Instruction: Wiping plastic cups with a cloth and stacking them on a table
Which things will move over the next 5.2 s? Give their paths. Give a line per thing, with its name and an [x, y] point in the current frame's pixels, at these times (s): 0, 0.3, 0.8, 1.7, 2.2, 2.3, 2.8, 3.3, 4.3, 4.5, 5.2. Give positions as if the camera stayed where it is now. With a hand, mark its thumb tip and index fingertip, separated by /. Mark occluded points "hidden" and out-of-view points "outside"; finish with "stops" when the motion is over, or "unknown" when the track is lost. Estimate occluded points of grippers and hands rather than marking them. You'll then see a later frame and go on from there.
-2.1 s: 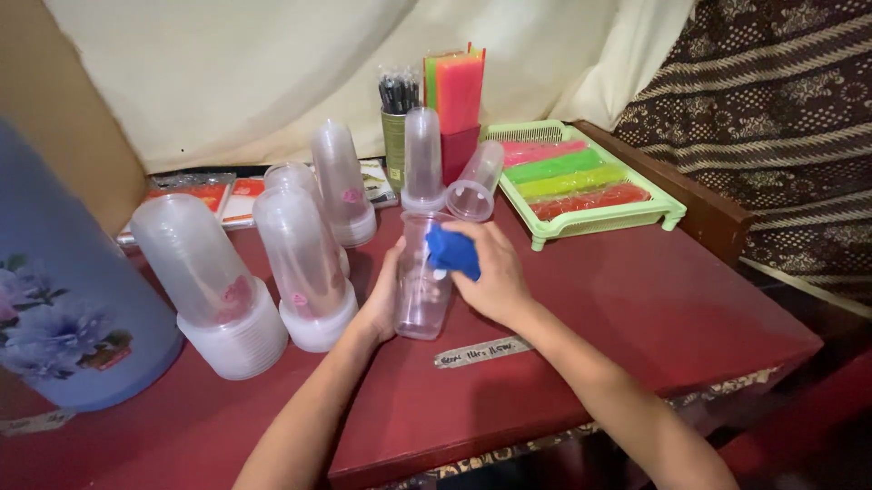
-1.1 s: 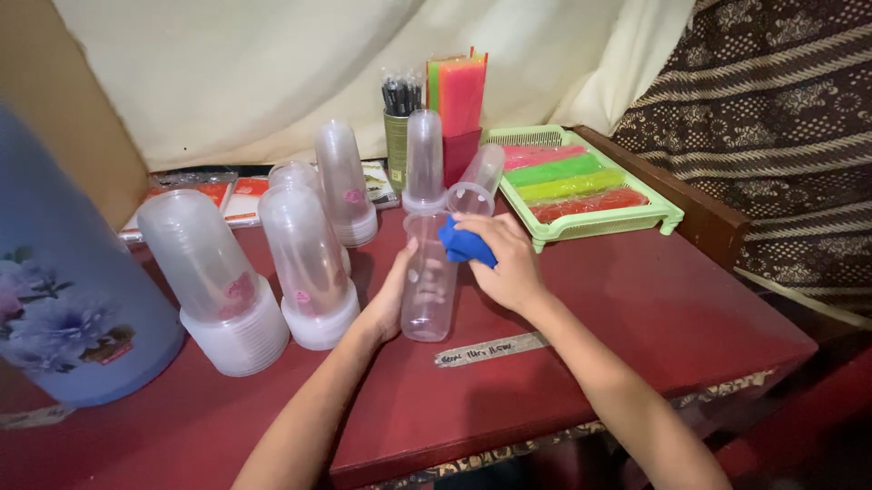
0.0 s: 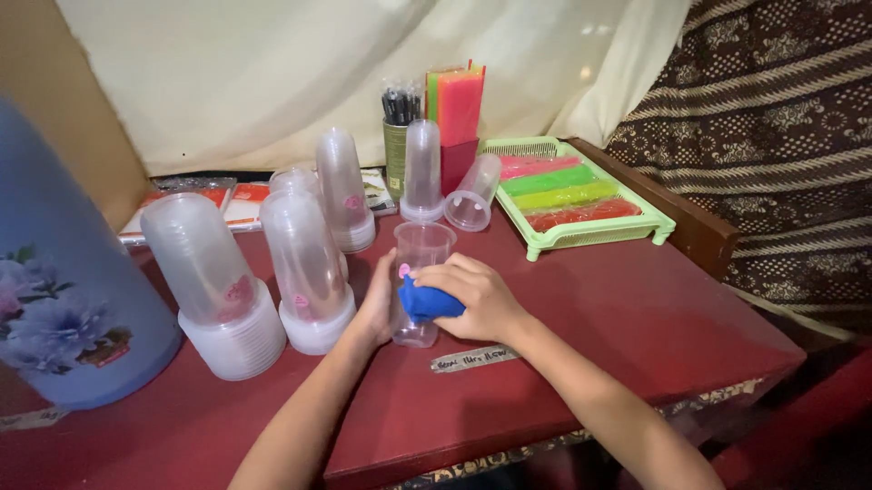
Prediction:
blue cloth: [428, 301] [455, 263] [424, 308] [436, 261] [415, 284] [411, 299] [438, 254] [469, 242] [449, 265] [473, 253] [472, 269]
clear plastic cup with pink sticker: [421, 280] [427, 295] [418, 271] [422, 277] [418, 267] [426, 261] [428, 288] [435, 288] [405, 263] [420, 267] [417, 240]
left hand: [397, 243]/[422, 259] [423, 245]/[434, 260] [397, 242]/[410, 254] [399, 250]/[427, 256] [393, 246]/[418, 258] [405, 244]/[436, 264] [427, 255]/[436, 264] [423, 241]/[441, 260] [434, 288]/[433, 231] [450, 293]/[451, 239] [428, 264]/[385, 217]
right hand: [431, 315]/[413, 283] [453, 277]/[443, 242] [430, 328]/[415, 287] [446, 284]/[434, 248] [427, 308]/[410, 280] [421, 323]/[405, 294] [447, 277]/[434, 244] [465, 251]/[468, 216] [447, 266]/[449, 238] [471, 237]/[477, 218] [463, 247]/[462, 231]

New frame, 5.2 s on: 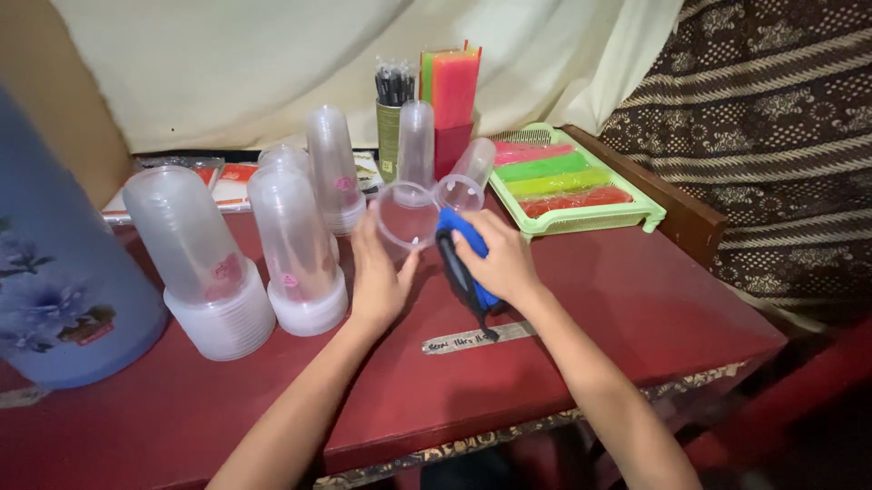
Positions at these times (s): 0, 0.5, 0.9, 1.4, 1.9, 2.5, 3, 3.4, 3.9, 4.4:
blue cloth: [463, 256] [429, 295] [468, 288] [379, 298] [388, 327] [419, 319] [475, 316] [466, 310] stops
clear plastic cup with pink sticker: [407, 226] [377, 228] [407, 248] [378, 253] [383, 247] [385, 250] [404, 256] [476, 184] [469, 180] [425, 191]
left hand: [418, 251]/[375, 203] [393, 225]/[344, 221] [379, 219]/[360, 226] [353, 236]/[382, 247] [350, 229]/[378, 238] [346, 230]/[377, 241] [369, 224]/[364, 221] [440, 256]/[414, 208] [437, 256]/[415, 214] [437, 262]/[409, 216]
right hand: [453, 234]/[453, 218] [425, 281]/[431, 264] [453, 259]/[463, 252] [414, 317]/[419, 284] [411, 352]/[389, 325] [414, 318]/[435, 295] [421, 293]/[424, 259] [465, 223]/[467, 200] [459, 225]/[467, 199] [443, 241]/[461, 187]

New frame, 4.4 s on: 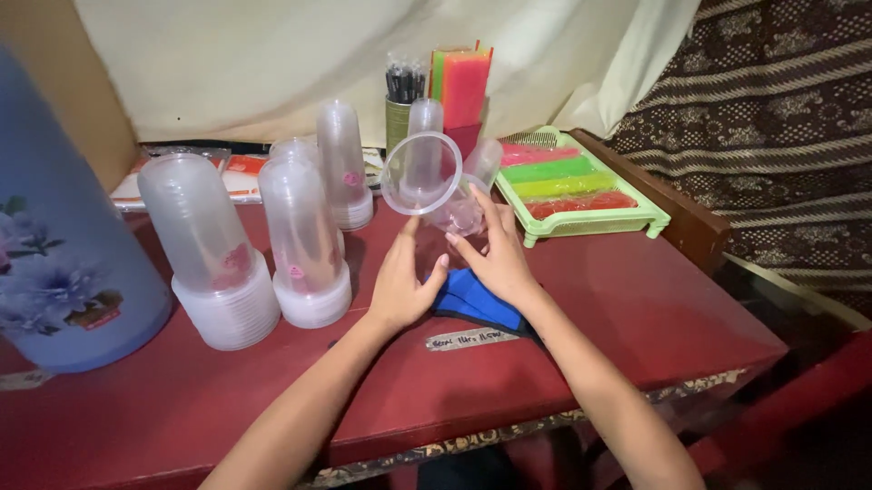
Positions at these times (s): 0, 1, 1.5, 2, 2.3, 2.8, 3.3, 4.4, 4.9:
clear plastic cup with pink sticker: [436, 188] [478, 219] [455, 209] [384, 183] [375, 223] [383, 219] [376, 221] [367, 219] [367, 219]
left hand: [446, 259]/[419, 212] [446, 265]/[435, 213] [438, 265]/[419, 234] [460, 283]/[449, 273] [454, 287]/[450, 272] [453, 290]/[444, 280] [457, 288]/[446, 280] [449, 284]/[444, 273] [452, 280]/[434, 235]
right hand: [452, 238]/[473, 185] [473, 227]/[465, 191] [465, 213]/[504, 173] [366, 207]/[428, 130] [368, 248]/[399, 176] [373, 253]/[398, 198] [372, 258]/[392, 224] [461, 221]/[471, 190] [505, 180]/[502, 171]

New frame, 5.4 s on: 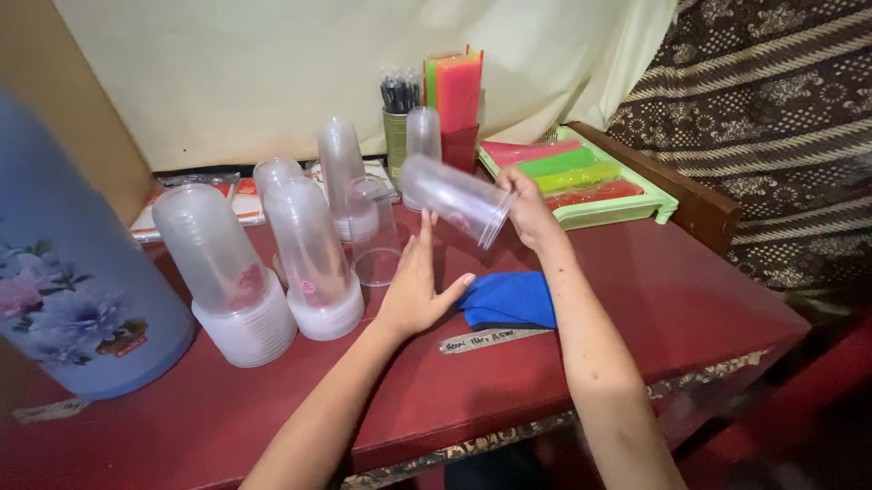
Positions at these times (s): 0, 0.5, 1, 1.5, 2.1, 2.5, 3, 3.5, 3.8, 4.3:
clear plastic cup with pink sticker: [454, 199] [443, 206] [453, 224] [462, 214] [519, 190] [548, 165] [529, 146] [498, 132] [436, 198] [424, 209]
clear plastic cup: [470, 207] [454, 220] [448, 240] [448, 229] [461, 237] [467, 226] [448, 234] [447, 230] [443, 185] [443, 185]
left hand: [475, 279]/[427, 212] [458, 260]/[434, 214] [428, 258]/[416, 244] [461, 263]/[405, 214] [467, 277]/[428, 230] [459, 272]/[425, 229] [459, 286]/[425, 264] [459, 265]/[415, 233] [433, 250]/[363, 207] [405, 235]/[360, 219]
right hand: [488, 191]/[508, 187] [459, 217]/[469, 194] [470, 169]/[448, 191] [493, 165]/[510, 181] [564, 150]/[574, 159] [566, 165]/[630, 144] [547, 153]/[618, 139] [528, 140]/[557, 133] [491, 208]/[483, 162] [516, 146]/[482, 163]

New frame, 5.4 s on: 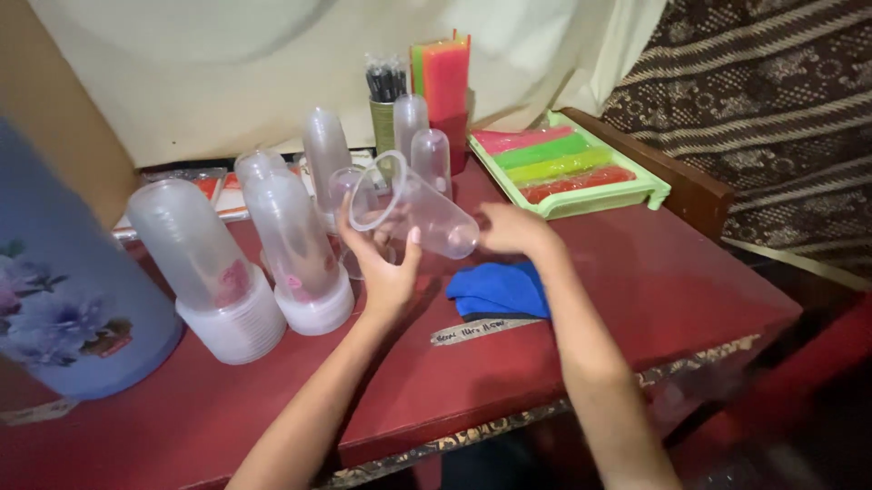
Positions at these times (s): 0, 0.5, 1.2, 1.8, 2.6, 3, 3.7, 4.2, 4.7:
blue cloth: [499, 290] [485, 281] [452, 228] [453, 244] [460, 302] [460, 231] [453, 290] [440, 274] [449, 236]
clear plastic cup with pink sticker: [414, 211] [415, 238] [426, 251] [419, 245] [435, 262] [430, 267] [436, 251] [418, 250] [428, 261]
left hand: [419, 229]/[343, 193] [406, 227]/[386, 205] [392, 209]/[434, 223] [389, 208]/[424, 219] [414, 232]/[451, 250] [416, 223]/[438, 238] [414, 214]/[438, 230] [388, 209]/[423, 227] [395, 213]/[414, 228]
right hand: [463, 242]/[475, 223] [481, 292]/[471, 261] [456, 250]/[449, 209] [457, 263]/[431, 229] [472, 318]/[434, 302] [463, 250]/[441, 211] [458, 309]/[430, 278] [450, 295]/[417, 256] [449, 256]/[434, 210]

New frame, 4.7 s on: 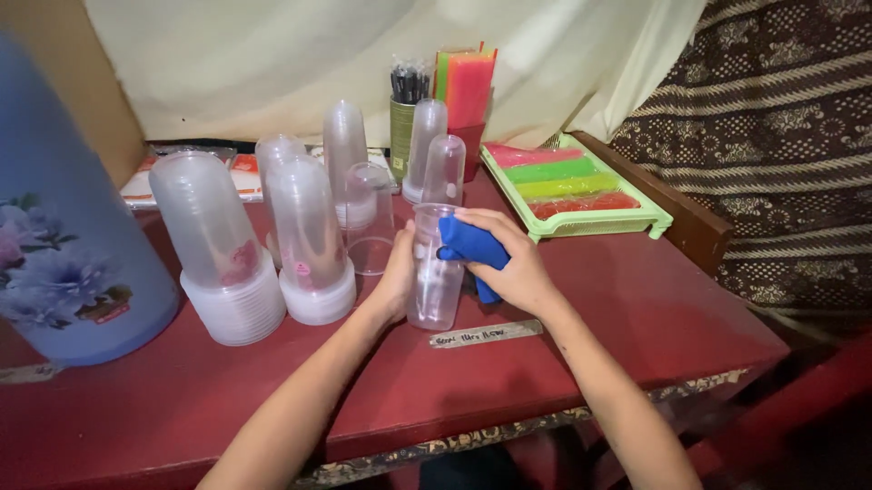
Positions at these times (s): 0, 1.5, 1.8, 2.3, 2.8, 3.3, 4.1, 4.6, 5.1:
blue cloth: [471, 246] [467, 251] [462, 249] [438, 279] [435, 278] [486, 250] [486, 265] [519, 245] [514, 243]
clear plastic cup with pink sticker: [437, 268] [438, 263] [440, 264] [437, 250] [440, 255] [444, 236] [441, 226] [461, 234] [458, 223]
left hand: [412, 216]/[427, 233] [417, 213]/[459, 234] [421, 215]/[454, 230] [415, 215]/[445, 233] [437, 230]/[440, 240] [473, 250]/[438, 200] [448, 264]/[424, 204] [437, 226]/[455, 250] [454, 251]/[425, 212]
right hand: [463, 266]/[456, 219] [463, 273]/[460, 219] [453, 269]/[457, 222] [429, 307]/[424, 264] [432, 310]/[424, 264] [469, 255]/[483, 214] [468, 248]/[476, 230] [518, 216]/[520, 217] [519, 211]/[524, 220]

